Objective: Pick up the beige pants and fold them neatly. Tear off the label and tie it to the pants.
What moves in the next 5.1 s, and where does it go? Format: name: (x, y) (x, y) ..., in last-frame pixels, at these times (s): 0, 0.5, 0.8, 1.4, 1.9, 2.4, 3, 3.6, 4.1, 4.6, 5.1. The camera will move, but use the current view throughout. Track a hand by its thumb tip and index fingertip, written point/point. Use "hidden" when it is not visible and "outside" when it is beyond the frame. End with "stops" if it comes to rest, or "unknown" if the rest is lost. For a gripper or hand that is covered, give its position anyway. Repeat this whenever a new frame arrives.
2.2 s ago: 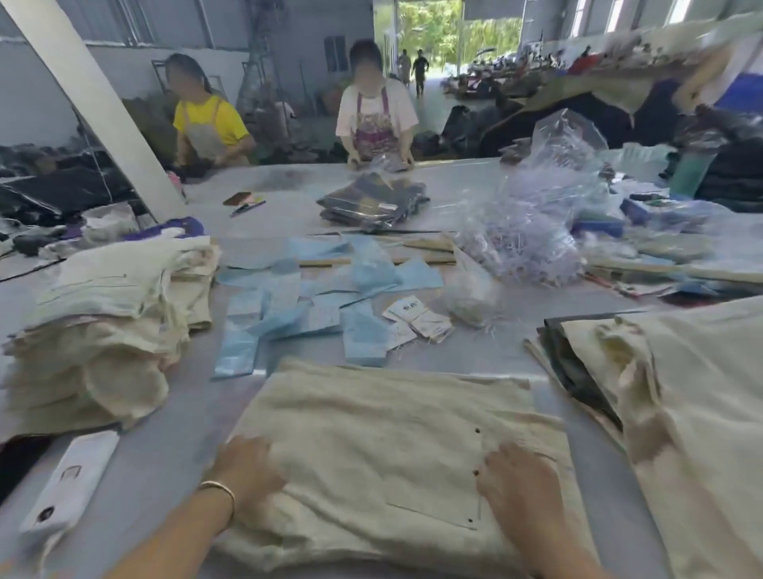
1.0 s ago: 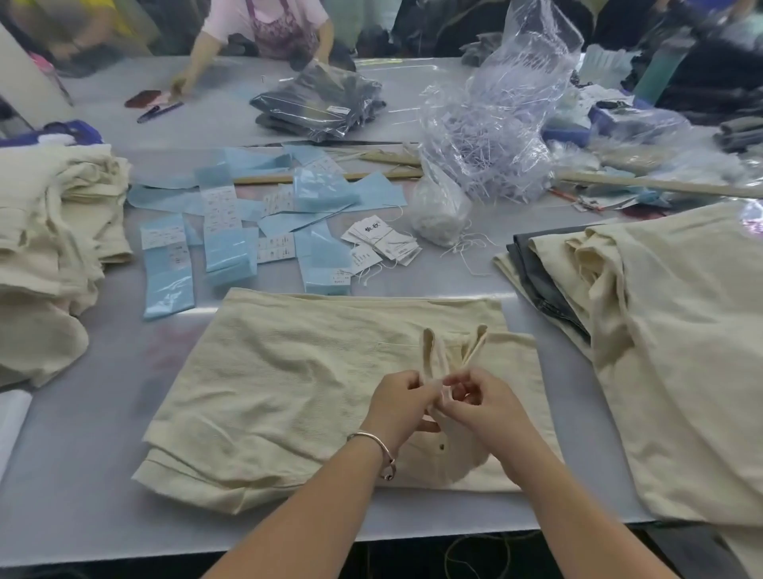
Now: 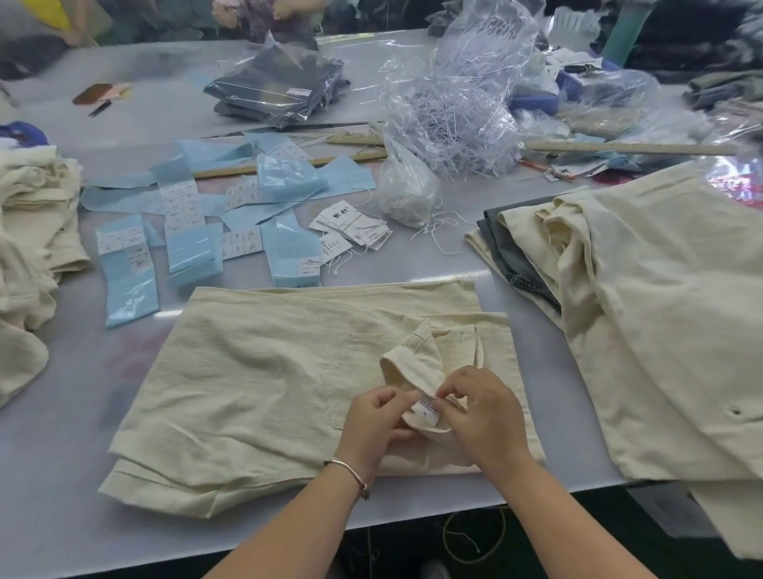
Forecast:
beige pants: (328, 388) (324, 390) (329, 386) (141, 279) stops
short blue label backing strip: (128, 270) (128, 270) (128, 270) (128, 270) (136, 273) (140, 269) (123, 273) (131, 279) (137, 279) (154, 287) (134, 284)
small white sticker label: (110, 241) (110, 241) (110, 241) (110, 241) (110, 241) (101, 234) (106, 236) (106, 246) (101, 243) (62, 221) (170, 233)
left hand: (417, 398)/(422, 404) (422, 408)/(426, 407) (430, 395)/(433, 400) (154, 370)/(158, 376) (124, 261)/(100, 253) (110, 251)/(105, 246) (93, 248)/(112, 224) (100, 236)/(93, 234) (104, 240)/(93, 236) (99, 241)/(116, 244) (151, 217)/(148, 213)
right hand: (436, 404)/(440, 404) (449, 389)/(456, 394) (451, 374)/(457, 377) (250, 337)/(232, 334) (146, 263)/(131, 256) (135, 240)/(137, 224) (102, 234)/(96, 218) (99, 238)/(94, 231) (99, 236)/(95, 231) (44, 223)/(51, 219) (184, 227)/(173, 220)

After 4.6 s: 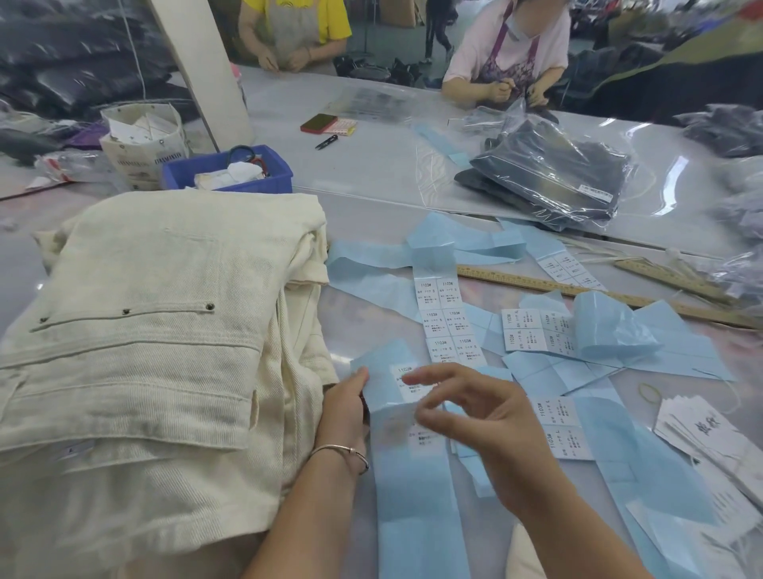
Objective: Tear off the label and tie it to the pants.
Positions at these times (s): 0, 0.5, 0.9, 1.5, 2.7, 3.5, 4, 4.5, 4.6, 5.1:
small white sticker label: (427, 415) (580, 483) outside outside outside hidden outside outside hidden hidden
left hand: (368, 369)/(384, 375) (552, 438)/(546, 428) outside outside outside unknown
right hand: (412, 425)/(419, 415) (610, 480)/(619, 481) outside outside outside outside unknown

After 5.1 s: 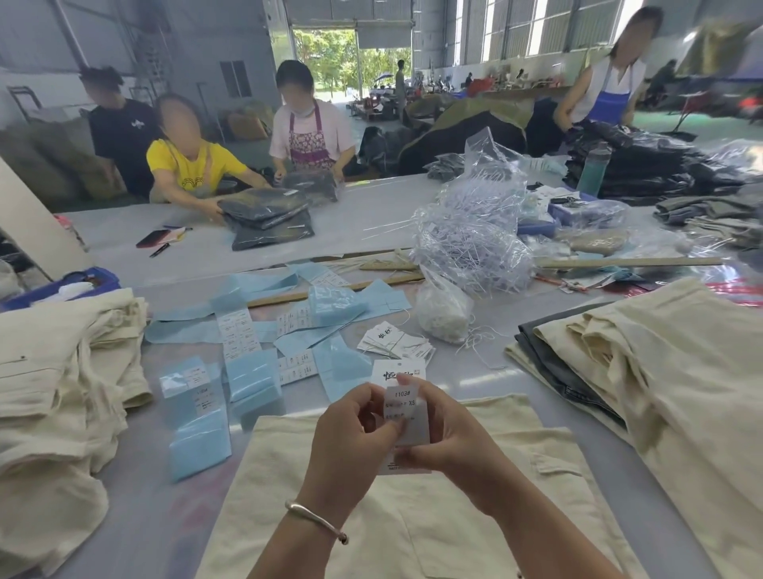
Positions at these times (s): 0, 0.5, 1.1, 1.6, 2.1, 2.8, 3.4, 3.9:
small white sticker label: (405, 414) (406, 404) (404, 393) (416, 393) (436, 416) (414, 422) (373, 419) (365, 421)
white hang tag: (401, 418) (404, 402) (403, 402) (418, 407) (436, 416) (415, 427) (372, 415) (364, 422)
left hand: (401, 422)/(400, 413) (413, 409)/(397, 386) (404, 413)/(371, 370) (423, 418)/(390, 365) (445, 429)/(434, 411) (404, 401)/(416, 413) (374, 424)/(382, 409) (366, 436)/(376, 415)
right hand: (396, 462)/(393, 381) (399, 443)/(399, 365) (411, 429)/(393, 365) (412, 389)/(403, 369) (426, 380)/(423, 378) (431, 391)/(420, 386) (393, 367)/(388, 357) (400, 355)/(394, 353)

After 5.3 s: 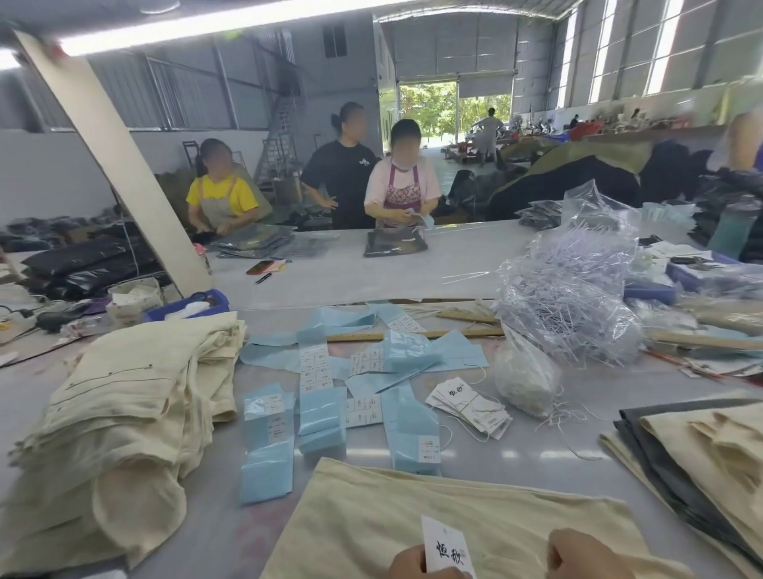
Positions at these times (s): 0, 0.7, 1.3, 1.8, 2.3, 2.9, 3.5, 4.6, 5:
beige pants: (465, 531) (465, 531) (465, 531) (465, 531) (465, 531) (465, 531) outside outside outside
white tag string: hidden (490, 528) (499, 526) (517, 528) (707, 536) (685, 578) outside stops

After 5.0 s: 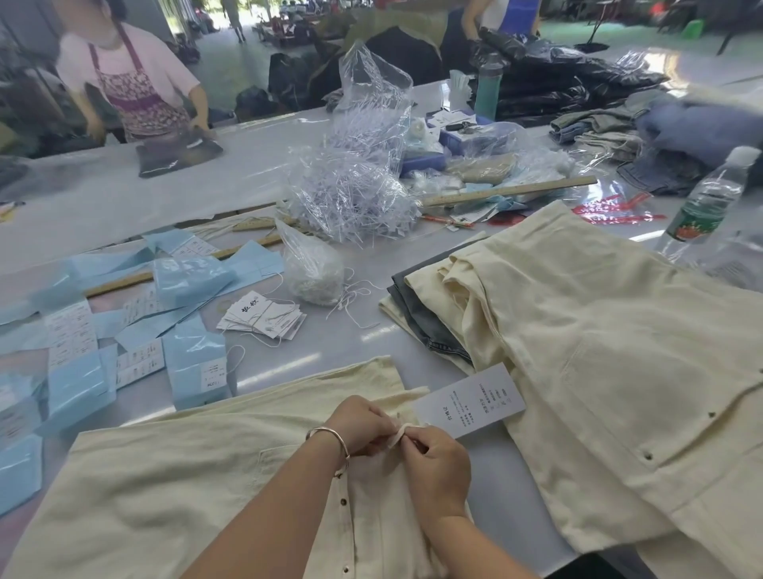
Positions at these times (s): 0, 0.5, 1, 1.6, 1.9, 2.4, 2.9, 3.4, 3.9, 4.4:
beige pants: (250, 489) (260, 474) stops
white hang tag: (470, 402) (475, 398) (469, 414) (458, 438) (465, 435) (436, 443) (442, 454) (440, 453) (443, 454) (438, 457)
white tag string: (402, 431) (397, 409) (387, 417) (401, 421) (413, 417) (413, 400) (416, 393) (410, 398) (407, 398) (416, 402)
left hand: (400, 426)/(394, 434) (386, 389)/(390, 399) (378, 401)/(378, 403) (393, 415)/(394, 413) (409, 420)/(408, 420) (412, 397)/(409, 403) (415, 394)/(410, 401) (411, 404)/(408, 409) (408, 399)/(401, 407) (416, 400)/(403, 409)
right hand: (402, 434)/(397, 440) (426, 411)/(418, 380) (435, 428)/(423, 414) (416, 426)/(421, 433) (412, 419)/(418, 419) (410, 404)/(408, 401) (411, 396)/(404, 393) (411, 397)/(407, 399) (407, 400)/(407, 398) (415, 404)/(413, 400)

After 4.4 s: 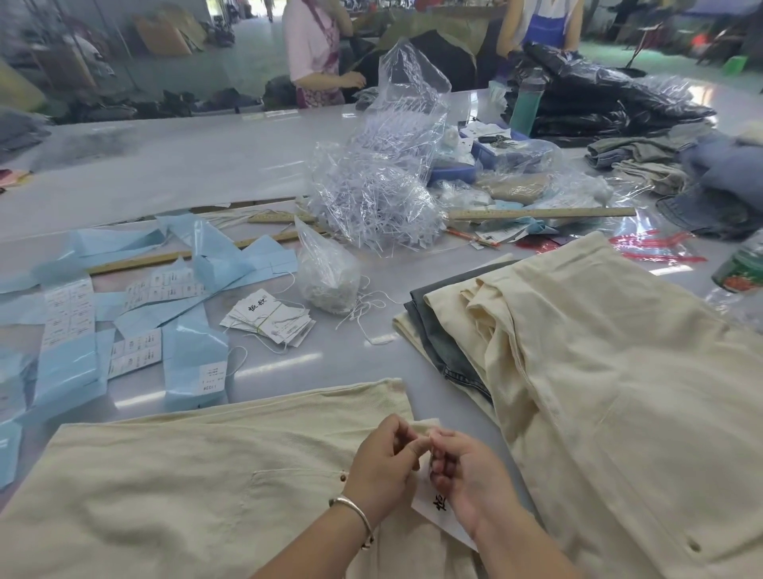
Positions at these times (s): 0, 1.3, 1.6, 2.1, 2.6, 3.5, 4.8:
beige pants: (250, 489) outside outside outside outside outside outside
white hang tag: (447, 507) outside outside outside outside outside outside
long blue label backing strip: (182, 357) (182, 357) (182, 357) (182, 357) (331, 419) (305, 434) (269, 391)
white tag string: (428, 439) (393, 534) (420, 541) (474, 555) (544, 574) (520, 569) (487, 559)
left hand: (428, 437)/(413, 446) outside/(2, 577) (94, 516)/(53, 534) outside (156, 458)/(155, 468) (165, 514)/(207, 509) (187, 391)/(177, 402)
right hand: (426, 442)/(426, 438) (253, 514)/(288, 474) (316, 534)/(387, 493) (408, 549)/(411, 542) (341, 541)/(332, 550) (346, 550)/(333, 562) (244, 520)/(237, 506)

